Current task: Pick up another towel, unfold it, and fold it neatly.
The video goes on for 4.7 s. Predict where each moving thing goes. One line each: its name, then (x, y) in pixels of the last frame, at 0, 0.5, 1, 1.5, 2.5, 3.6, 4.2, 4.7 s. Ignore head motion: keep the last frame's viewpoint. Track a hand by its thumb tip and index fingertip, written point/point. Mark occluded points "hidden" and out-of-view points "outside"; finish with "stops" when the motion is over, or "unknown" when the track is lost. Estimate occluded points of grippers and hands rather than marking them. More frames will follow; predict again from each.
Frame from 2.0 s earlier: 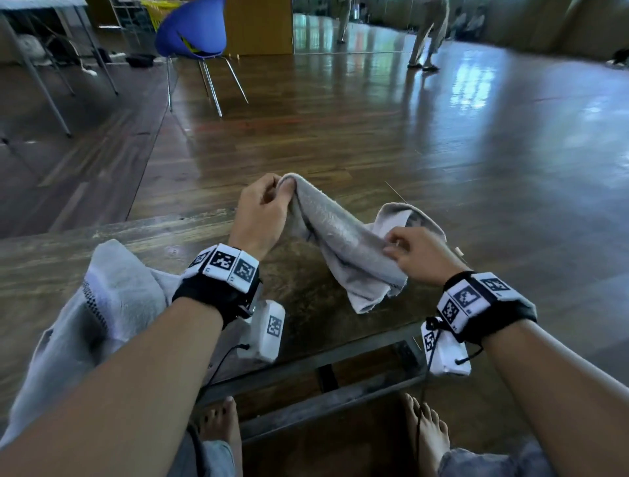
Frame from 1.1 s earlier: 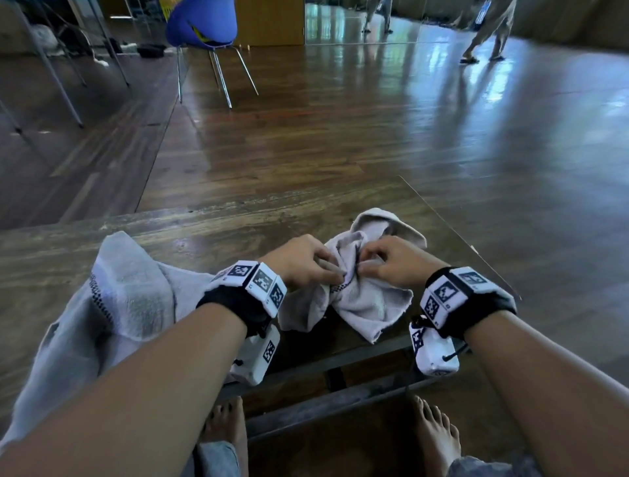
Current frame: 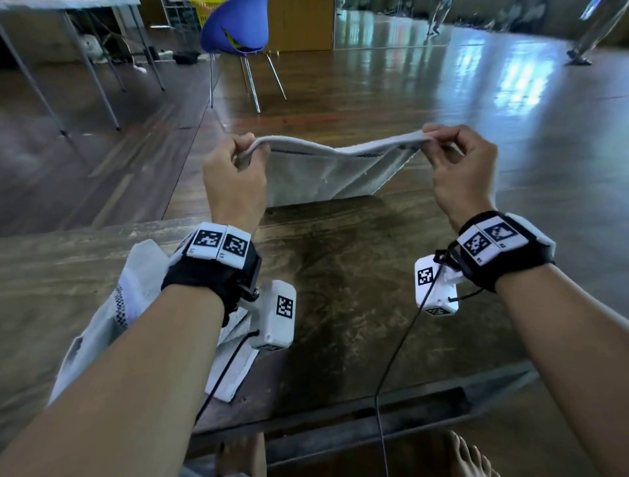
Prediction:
light grey towel with checkered stripe: (332, 171) (340, 193) (349, 236) (365, 246) (380, 303) (383, 313) (383, 319) (383, 347)
left hand: (263, 142)/(262, 144) (273, 194)/(270, 199) (266, 259)/(272, 263) (278, 271)/(267, 282) (294, 313)/(279, 321) (309, 292)/(293, 292) (303, 271)/(292, 278) (316, 298)/(296, 304)
right hand: (423, 143)/(427, 137) (418, 166)/(417, 163) (458, 245)/(441, 244) (492, 257)/(481, 254) (463, 317)/(464, 328) (468, 282)/(463, 286) (467, 267)/(460, 270) (458, 287)/(462, 304)

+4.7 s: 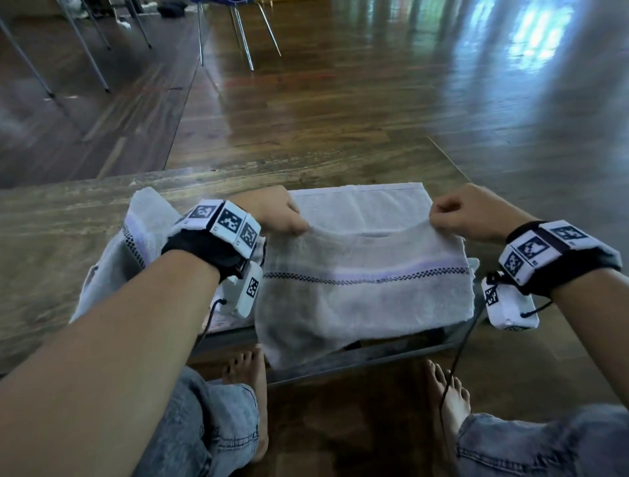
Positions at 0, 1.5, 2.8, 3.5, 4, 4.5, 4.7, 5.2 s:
left hand: (302, 229)/(285, 234) (286, 216)/(286, 212) (280, 217)/(276, 216) (282, 216)/(275, 212) (283, 214)/(274, 207) (281, 209)/(276, 209) (280, 196)/(274, 207) (280, 227)/(273, 238)
right hand: (431, 219)/(433, 232) (407, 205)/(408, 205) (408, 190)/(410, 189) (411, 190)/(411, 184) (421, 190)/(422, 187) (433, 192)/(436, 190) (445, 192)/(444, 187) (448, 208)/(456, 213)

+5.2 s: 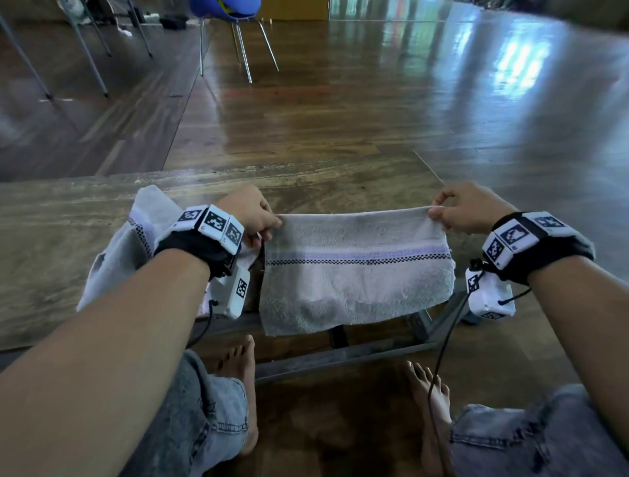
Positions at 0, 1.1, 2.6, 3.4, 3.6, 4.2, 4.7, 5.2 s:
light grey towel with checkered stripe: (358, 269) (355, 198) (370, 246) (366, 243) (366, 194) (363, 210) (364, 209) (360, 222)
left hand: (277, 224)/(271, 233) (284, 218)/(278, 211) (296, 215)/(289, 218) (292, 213)/(295, 209) (281, 166)/(289, 159) (287, 224)/(270, 225) (285, 216)/(268, 217) (315, 236)/(306, 237)
right hand: (427, 212)/(434, 216) (441, 214)/(440, 212) (439, 220)/(443, 225) (430, 215)/(439, 217) (455, 168)/(455, 165) (445, 229)/(452, 243) (451, 226)/(451, 234) (407, 229)/(413, 243)

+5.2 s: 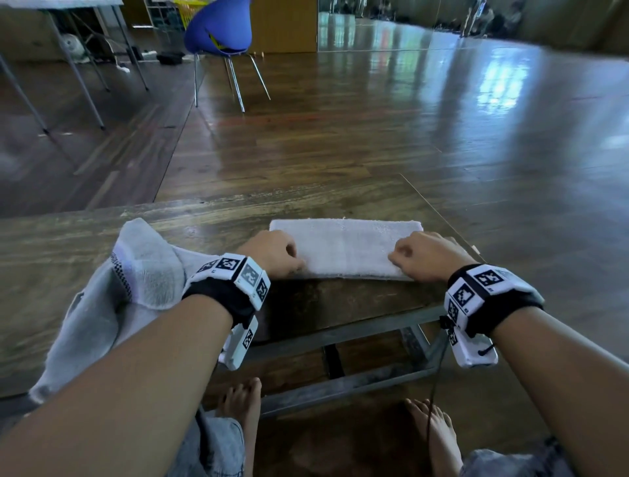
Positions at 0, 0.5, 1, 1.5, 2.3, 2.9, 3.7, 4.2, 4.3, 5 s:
light grey towel with checkered stripe: (346, 249) (342, 274) (348, 272) (349, 272) (347, 273) (351, 270) (355, 268) (349, 272) (350, 269) (361, 260)
left hand: (301, 264)/(292, 266) (326, 274)/(317, 257) (334, 296)/(317, 244) (332, 299)/(317, 246) (326, 281)/(307, 235) (310, 276)/(302, 262) (301, 287)/(314, 281) (326, 252)/(307, 270) (331, 249)/(311, 261) (331, 228)/(321, 244)
right hand: (394, 254)/(401, 268) (352, 261)/(350, 253) (338, 280)/(325, 250) (342, 278)/(349, 247) (374, 265)/(383, 248) (372, 289)/(363, 282) (372, 324)/(357, 295) (377, 273)/(384, 283) (379, 262)/(382, 272) (392, 239)/(401, 253)

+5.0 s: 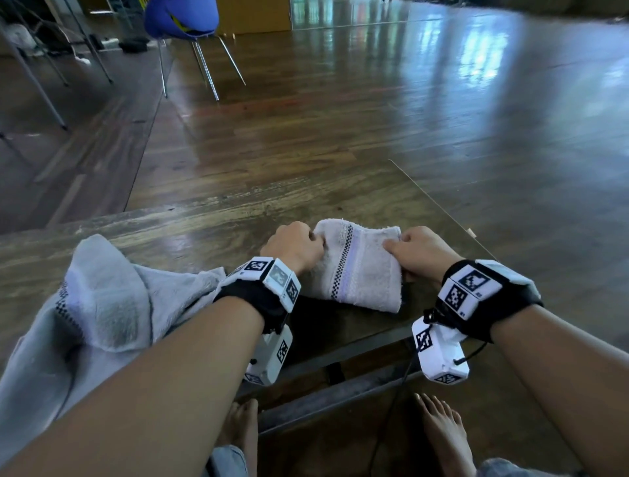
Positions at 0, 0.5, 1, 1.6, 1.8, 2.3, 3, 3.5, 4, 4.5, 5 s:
light grey towel with checkered stripe: (356, 266) (329, 273) (326, 272) (322, 277) (313, 249) (330, 270) (326, 274) (329, 273) (330, 273) stops
left hand: (319, 232)/(308, 251) (305, 226)/(294, 226) (345, 259)/(339, 241) (359, 254)/(345, 257) (361, 276)/(357, 276) (341, 278)/(327, 239) (326, 263)/(314, 235) (329, 267)/(309, 235) (322, 261)/(306, 233) (316, 252)/(293, 229) (313, 243)/(291, 258)
right hand: (388, 239)/(400, 255) (364, 248)/(379, 269) (357, 267)/(363, 269) (358, 253)/(356, 271) (351, 249)/(360, 268) (339, 250)/(340, 234) (332, 259)/(347, 231) (333, 261)/(354, 232) (333, 263)/(365, 233) stops

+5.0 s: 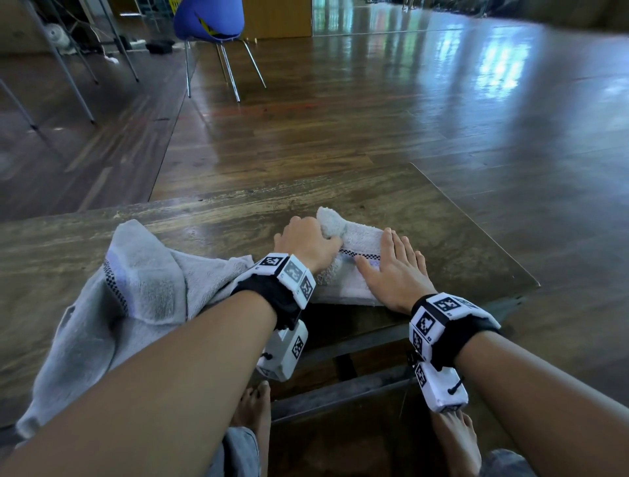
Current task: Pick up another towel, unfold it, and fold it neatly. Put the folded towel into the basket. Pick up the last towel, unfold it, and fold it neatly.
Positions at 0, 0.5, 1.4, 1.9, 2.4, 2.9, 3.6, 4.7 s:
light grey towel with checkered stripe: (354, 261) (371, 241) (162, 186) outside outside outside outside hidden
light grey towel with checkered stripe: (136, 303) (136, 303) (136, 303) (136, 303) (136, 303) (136, 303) (136, 303) (161, 277)
left hand: (338, 236)/(318, 248) (361, 208)/(355, 201) (35, 102)/(77, 135) outside outside outside outside (170, 170)/(175, 178)
right hand: (358, 256)/(387, 230) (403, 199)/(417, 210) (229, 164)/(270, 75) outside outside outside outside (236, 205)/(251, 167)

